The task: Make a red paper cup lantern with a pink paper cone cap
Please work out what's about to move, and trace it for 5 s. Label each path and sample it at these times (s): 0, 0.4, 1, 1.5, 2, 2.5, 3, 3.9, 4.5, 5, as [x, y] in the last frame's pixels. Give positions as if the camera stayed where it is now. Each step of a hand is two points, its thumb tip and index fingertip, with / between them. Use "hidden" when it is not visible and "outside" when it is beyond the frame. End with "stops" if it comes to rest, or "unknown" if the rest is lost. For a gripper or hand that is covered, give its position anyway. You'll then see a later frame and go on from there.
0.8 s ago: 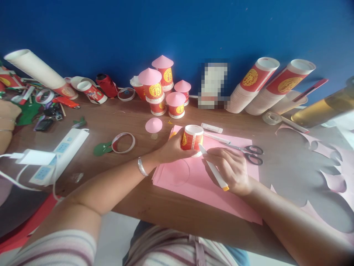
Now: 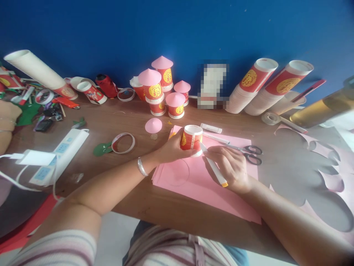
right hand: [212, 158]/[204, 156] [212, 163]/[202, 160] [212, 160]/[201, 155] [214, 160]/[203, 156] [212, 160]/[201, 157] [213, 161]/[203, 158] [214, 159]/[204, 156] [208, 163]/[200, 162] stops

